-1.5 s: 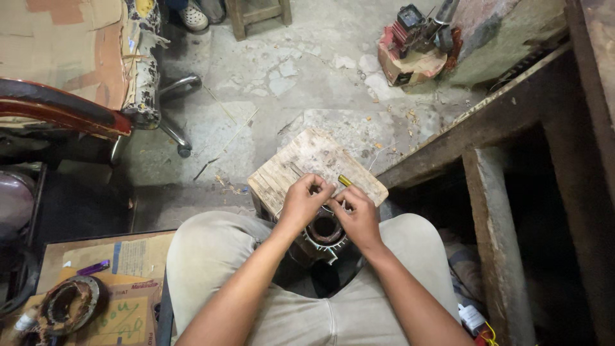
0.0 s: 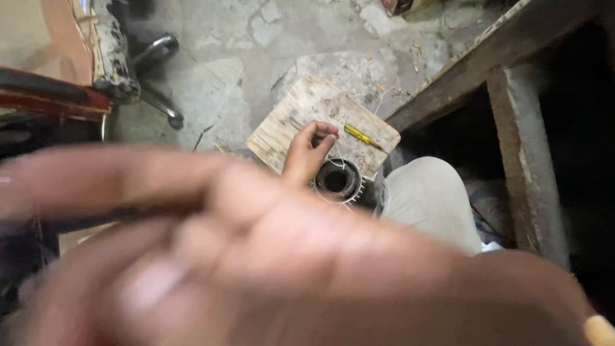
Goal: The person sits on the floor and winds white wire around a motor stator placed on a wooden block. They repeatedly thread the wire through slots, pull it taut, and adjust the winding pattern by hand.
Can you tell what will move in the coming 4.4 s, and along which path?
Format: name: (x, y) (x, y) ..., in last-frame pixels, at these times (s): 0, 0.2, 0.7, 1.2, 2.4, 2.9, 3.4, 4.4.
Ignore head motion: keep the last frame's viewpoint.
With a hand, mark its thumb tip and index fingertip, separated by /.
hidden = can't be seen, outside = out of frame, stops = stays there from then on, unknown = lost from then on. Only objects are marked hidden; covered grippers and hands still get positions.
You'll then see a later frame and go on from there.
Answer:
thin white wire: (338, 152) (341, 153) (347, 157) (353, 161) (346, 152) (350, 155) (348, 161) (339, 151)
left hand: (336, 135)/(336, 131) (343, 142)/(334, 132) (353, 143)/(351, 134) (351, 173)/(351, 150) (353, 151)/(349, 145) (350, 137)/(347, 132) (349, 140)/(337, 142) (338, 142)/(326, 142)
right hand: (236, 209)/(194, 217) (381, 123)/(350, 116) (353, 159)/(355, 157) (360, 146)/(362, 155) (363, 135)/(356, 134) (356, 142)/(351, 140) (355, 155)/(356, 147) (345, 152)/(347, 147)

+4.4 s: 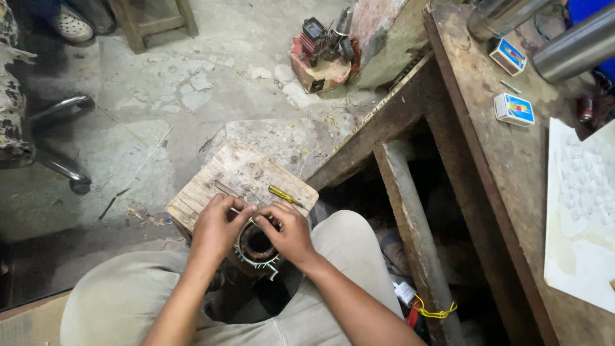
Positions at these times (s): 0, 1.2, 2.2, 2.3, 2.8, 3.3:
thin white wire: (252, 218) (267, 227) (268, 228) (270, 227) stops
left hand: (252, 210)/(241, 209) (273, 239)/(268, 221) (268, 220)/(263, 213) (270, 217)/(262, 213) (272, 218)/(273, 212) (266, 215)/(271, 208)
right hand: (257, 220)/(259, 215) (274, 219)/(274, 225) (271, 220)/(277, 200) (276, 214)/(281, 194) (282, 210)/(281, 197) (282, 209)/(280, 196)

